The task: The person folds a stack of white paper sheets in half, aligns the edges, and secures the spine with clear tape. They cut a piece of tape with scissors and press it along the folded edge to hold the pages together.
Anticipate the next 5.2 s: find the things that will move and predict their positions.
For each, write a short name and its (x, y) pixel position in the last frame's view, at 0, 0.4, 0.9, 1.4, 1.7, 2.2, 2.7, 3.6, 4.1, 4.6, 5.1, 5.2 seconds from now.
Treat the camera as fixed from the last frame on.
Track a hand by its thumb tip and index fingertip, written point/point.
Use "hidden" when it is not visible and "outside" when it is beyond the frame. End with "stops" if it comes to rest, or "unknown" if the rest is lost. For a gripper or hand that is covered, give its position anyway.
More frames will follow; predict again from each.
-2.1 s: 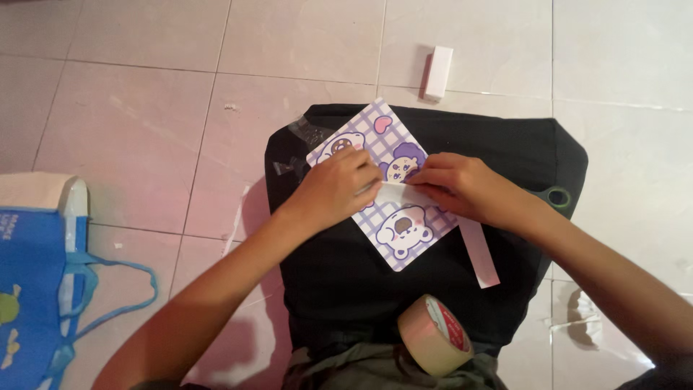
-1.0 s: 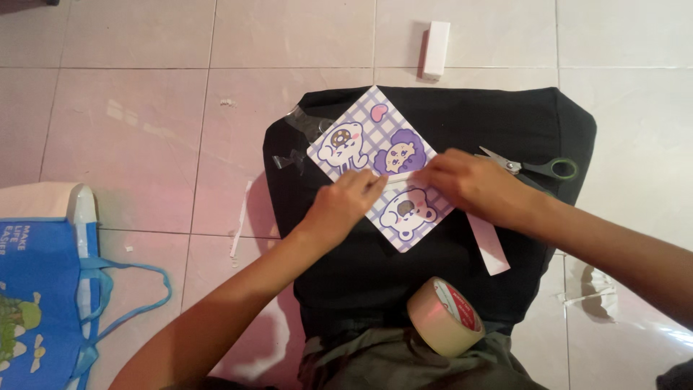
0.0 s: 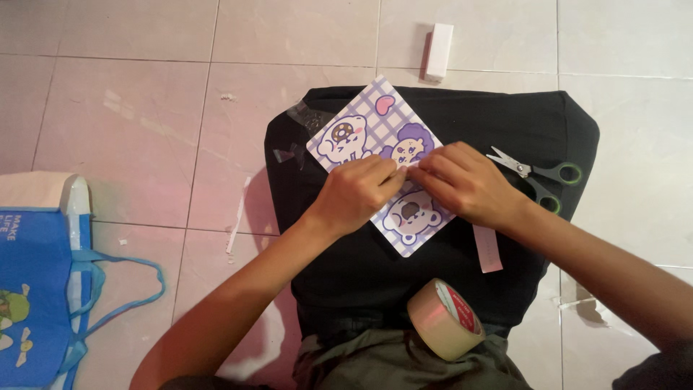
accordion-folded white paper: (406, 167) (403, 175) (404, 180) (404, 178) (390, 178) (386, 174) (386, 166) (425, 208) (440, 171) (447, 178) (412, 36) (402, 28)
left hand: (394, 177)/(399, 172) (372, 190)/(381, 179) (389, 191)/(395, 184) (397, 182)/(379, 169) (384, 171)/(375, 156) (366, 184)/(352, 169) (353, 178)/(362, 171) (401, 223)/(398, 211) (429, 230)/(431, 220) (439, 230)/(439, 218) (407, 62)/(418, 76) (403, 38)/(417, 46)
right hand: (428, 187)/(411, 167) (441, 193)/(423, 172) (428, 195)/(414, 177) (422, 177)/(420, 168) (409, 196)/(395, 179) (421, 194)/(407, 170) (416, 171)/(403, 157) (447, 198)/(442, 192) (433, 203)/(413, 214) (457, 133)/(440, 154) outside outside

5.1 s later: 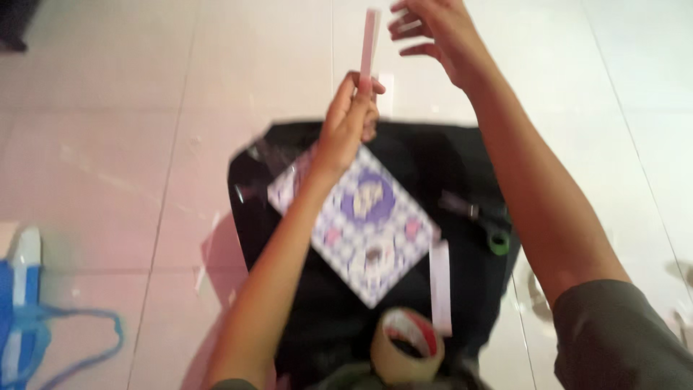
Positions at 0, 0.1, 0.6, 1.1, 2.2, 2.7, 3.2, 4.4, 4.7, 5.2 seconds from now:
accordion-folded white paper: (367, 60) (357, 51) (343, 53) (335, 43) (361, 123) (407, 150) (400, 166) (377, 186) (379, 181) (394, 195)
small white box with red print: (387, 94) (387, 94) (387, 94) (387, 94) (403, 170) (404, 184) stops
left hand: (365, 85)/(378, 97) (358, 62)/(373, 68) (344, 55)/(356, 55) (347, 41)/(348, 42) (379, 119)/(368, 108) (374, 164)/(359, 134) (394, 206)/(388, 188) (355, 175)/(351, 173) (366, 180)/(364, 177) (391, 190)/(392, 191)
right hand: (414, 2)/(402, 17) outside/(401, 0) (381, 117)/(381, 107) (377, 114)/(381, 91) (423, 120)/(399, 133) (411, 123)/(410, 132) (398, 146)/(398, 149) (393, 199)/(390, 195) (392, 188)/(392, 188) (403, 179)/(396, 175)

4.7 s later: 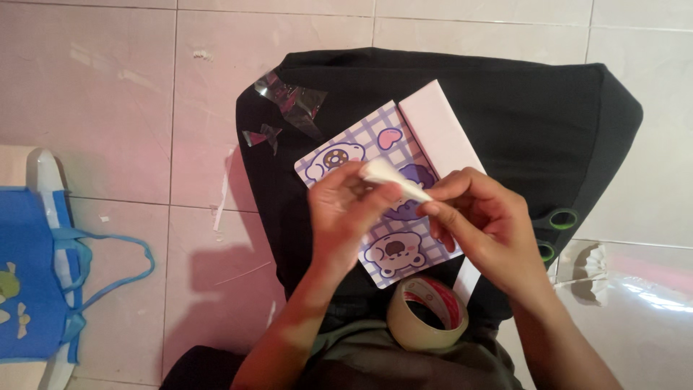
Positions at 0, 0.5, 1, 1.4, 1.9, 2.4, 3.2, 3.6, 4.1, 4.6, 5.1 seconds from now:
accordion-folded white paper: (412, 191) (431, 214) (453, 220) (505, 181) (511, 194) (492, 182) (482, 187) (490, 182) (470, 192) (355, 129) (397, 154)
small white box with red print: (442, 139) (442, 139) (442, 139) (442, 139) (442, 139) (442, 139) (442, 139) (442, 139) (442, 139) (461, 131) (438, 140)
left hand: (392, 187)/(389, 179) (427, 203)/(428, 200) (449, 214)/(449, 206) (474, 248)/(470, 237) (490, 266)/(482, 261) (489, 182)/(473, 192) (474, 191)/(474, 217) (477, 221)/(470, 248) (440, 197)/(447, 182) (354, 136)/(376, 148) (404, 160)/(395, 145)
right hand: (431, 207)/(429, 202) (448, 193)/(438, 181) (457, 186)/(455, 183) (532, 139)/(532, 154) (535, 136)/(535, 158) (515, 146)/(507, 170) (509, 134)/(488, 165) (520, 115)/(507, 150) (546, 181)/(510, 174) (516, 152)/(486, 129) (490, 156)/(450, 147)

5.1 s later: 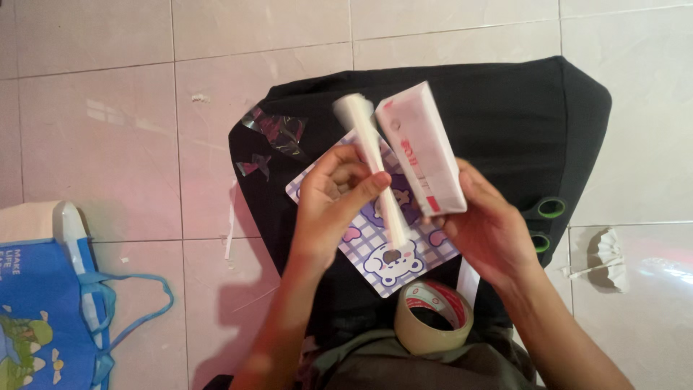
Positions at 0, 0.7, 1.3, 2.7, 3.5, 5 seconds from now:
accordion-folded white paper: (377, 171) (384, 161) (381, 185) (384, 179) (391, 183) (388, 184)
small white box with red print: (422, 149) (404, 154) (399, 172) (409, 172) (412, 170) (401, 174)
left hand: (384, 177)/(375, 163) (389, 174)/(370, 146) (384, 190)/(386, 161) (396, 192)/(378, 170) (397, 189)/(385, 178) (388, 189)/(379, 159)
right hand: (467, 165)/(429, 158) (431, 187)/(414, 155) (435, 196)/(415, 171) (409, 203)/(419, 165) (427, 192)/(422, 163) (401, 217)/(409, 164)

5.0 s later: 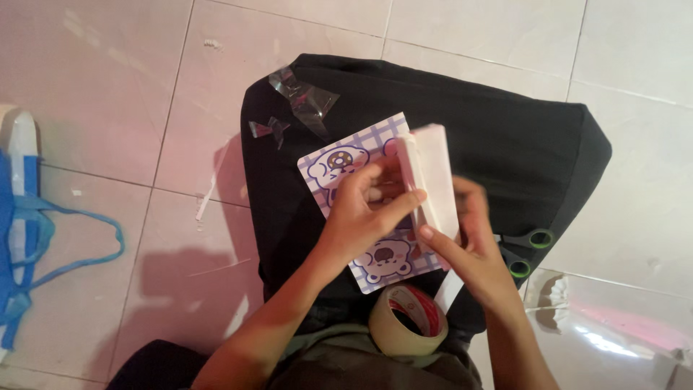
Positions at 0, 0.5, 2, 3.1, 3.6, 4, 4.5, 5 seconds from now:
accordion-folded white paper: (417, 191) (413, 186) (411, 174) (409, 178) (379, 179) (398, 194) (404, 205) (447, 150)
small white box with red print: (435, 184) (422, 167) (416, 153) (418, 160) (405, 184) (428, 204) (432, 225) (449, 174)
left hand: (418, 196)/(413, 165) (409, 183)/(402, 151) (403, 173)/(392, 147) (409, 180)/(389, 149) (389, 181)/(422, 170) (403, 199)/(427, 185) (403, 202)/(441, 192) (430, 174)/(451, 117)
right hand: (421, 225)/(437, 178) (416, 218)/(423, 199) (450, 199)/(476, 181) (448, 211)/(473, 195) (496, 233)/(545, 177) (485, 236)/(515, 193) (443, 265)/(477, 225) (409, 348)/(424, 336)

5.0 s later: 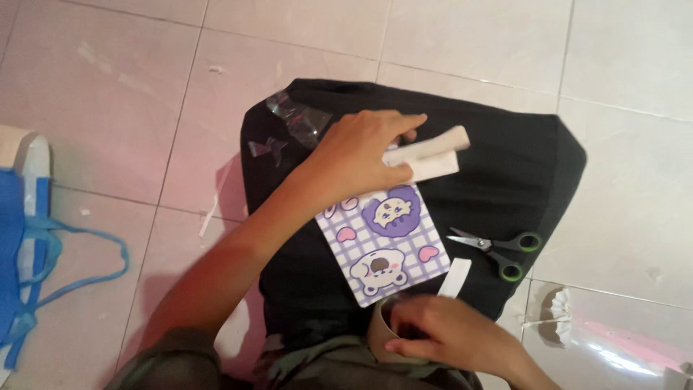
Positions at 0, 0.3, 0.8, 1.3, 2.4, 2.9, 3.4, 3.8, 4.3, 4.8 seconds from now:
accordion-folded white paper: (417, 151) (418, 137) (410, 153) stops
small white box with red print: (417, 169) (420, 158) (357, 262) stops
roll of clear packing tape: (403, 330) (447, 327) (525, 275) (490, 236) (453, 268) (450, 278) (453, 272) (453, 272) (452, 276) (449, 251)
left hand: (402, 172)/(419, 121) (406, 150)/(427, 126) (413, 132)/(423, 111) (479, 258)/(490, 182) (427, 237)/(427, 231) (437, 237)/(439, 232) (417, 244)/(419, 238) (421, 240)/(417, 231) (420, 229)/(430, 224) (440, 296)/(457, 203)
right hand: (391, 349)/(407, 338) (464, 305)/(450, 310) (557, 220)/(544, 246) (539, 221)/(524, 218) (461, 220)/(461, 233) (459, 223)/(442, 230) (457, 218)/(433, 228) (457, 220)/(436, 231) (453, 224)/(442, 228) (491, 279)/(512, 251)

